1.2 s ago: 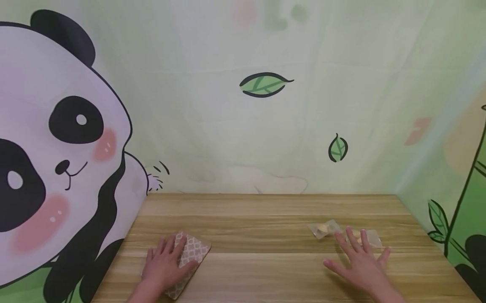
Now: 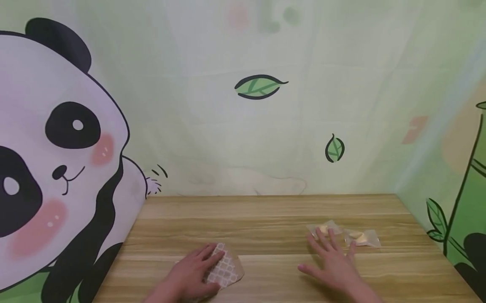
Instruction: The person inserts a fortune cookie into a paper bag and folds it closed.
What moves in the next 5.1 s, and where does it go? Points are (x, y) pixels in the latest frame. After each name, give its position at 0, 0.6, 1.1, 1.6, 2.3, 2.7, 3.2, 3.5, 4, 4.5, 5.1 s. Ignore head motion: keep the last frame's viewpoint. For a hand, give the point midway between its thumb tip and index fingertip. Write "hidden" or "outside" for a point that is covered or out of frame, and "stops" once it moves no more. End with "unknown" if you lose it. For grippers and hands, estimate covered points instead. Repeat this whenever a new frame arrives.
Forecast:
patterned brown paper bag: (212, 269) (233, 275) stops
left hand: (222, 260) (241, 268) (244, 270) (243, 270) (244, 267) (245, 265) (243, 265) (244, 264) (242, 265) stops
right hand: (296, 241) (279, 245) (263, 257) (255, 263) (254, 263) (254, 263) (254, 262) (257, 260) (296, 224) (311, 218) (313, 229)

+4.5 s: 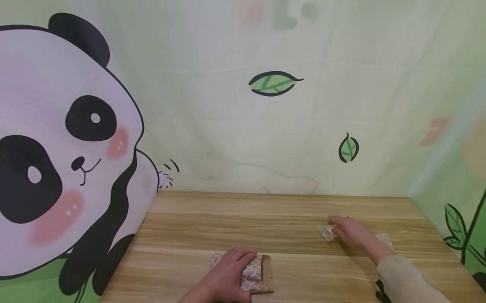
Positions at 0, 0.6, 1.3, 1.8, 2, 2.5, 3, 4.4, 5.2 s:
fortune cookie in clear wrapper: (330, 231) (331, 235) (331, 240) (327, 242) (323, 242) (285, 253) (275, 270) (267, 270) (266, 270)
right hand: (321, 219) (323, 229) (327, 229) (321, 238) (316, 238) (285, 246) (276, 263) (266, 264) (265, 260)

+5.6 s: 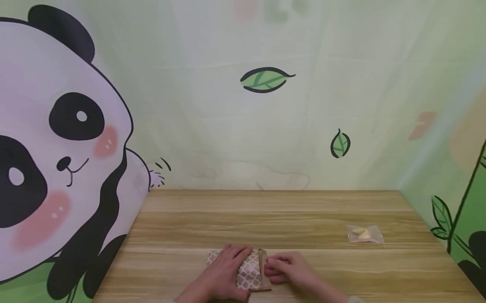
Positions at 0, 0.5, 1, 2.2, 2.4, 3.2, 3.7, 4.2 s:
fortune cookie in clear wrapper: (364, 234) (364, 234) (364, 234) (346, 241) (323, 243) (278, 264) (272, 265) (268, 264)
right hand: (264, 253) (325, 228) (351, 217) (339, 233) (318, 237) (276, 255) (268, 255) (268, 253)

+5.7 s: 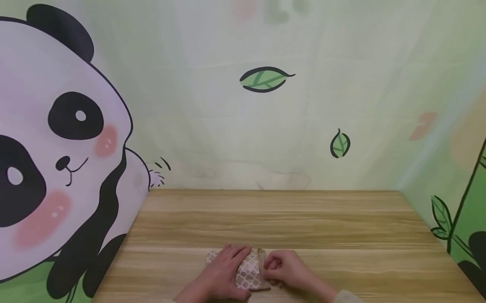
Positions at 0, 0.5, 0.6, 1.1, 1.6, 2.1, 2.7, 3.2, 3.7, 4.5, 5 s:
patterned brown paper bag: (238, 269) (239, 269) (238, 268) (239, 269) (239, 268) (241, 264) (248, 264) (253, 265) (257, 263) (259, 267) (259, 267)
left hand: (247, 260) (247, 259) (247, 259) (248, 259) (249, 260) (249, 254) (255, 252) (249, 231) (252, 226) stops
right hand: (259, 263) (260, 253) (259, 253) (256, 252) (260, 249) (269, 248) (263, 248) (267, 239) (268, 230) (274, 232) (277, 240)

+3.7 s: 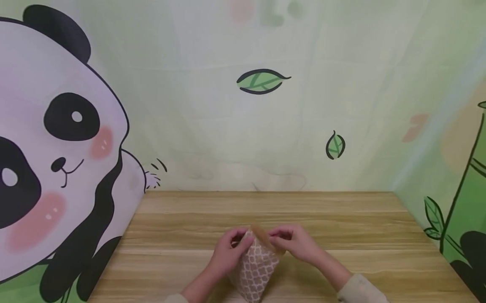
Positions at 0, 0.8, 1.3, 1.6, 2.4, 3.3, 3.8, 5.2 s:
patterned brown paper bag: (254, 264) (257, 268) (256, 268) (257, 268) (259, 267) (262, 267) (266, 269) (266, 271)
left hand: (249, 227) (250, 230) (247, 228) (245, 229) (246, 230) (248, 233) (246, 237) (244, 231)
right hand: (265, 232) (271, 233) (274, 241) (273, 238) (277, 234) (275, 234) (277, 236) (276, 238)

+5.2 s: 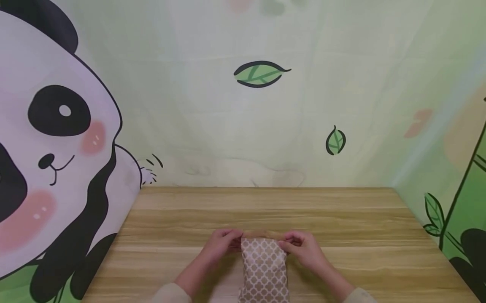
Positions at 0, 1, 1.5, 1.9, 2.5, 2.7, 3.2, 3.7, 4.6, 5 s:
left hand: (242, 228) (246, 231) (248, 233) (247, 236) (245, 240) stops
right hand: (274, 235) (274, 236) (272, 236) (272, 237) (272, 237) (273, 237) (277, 228) (259, 231) (253, 241) (253, 242)

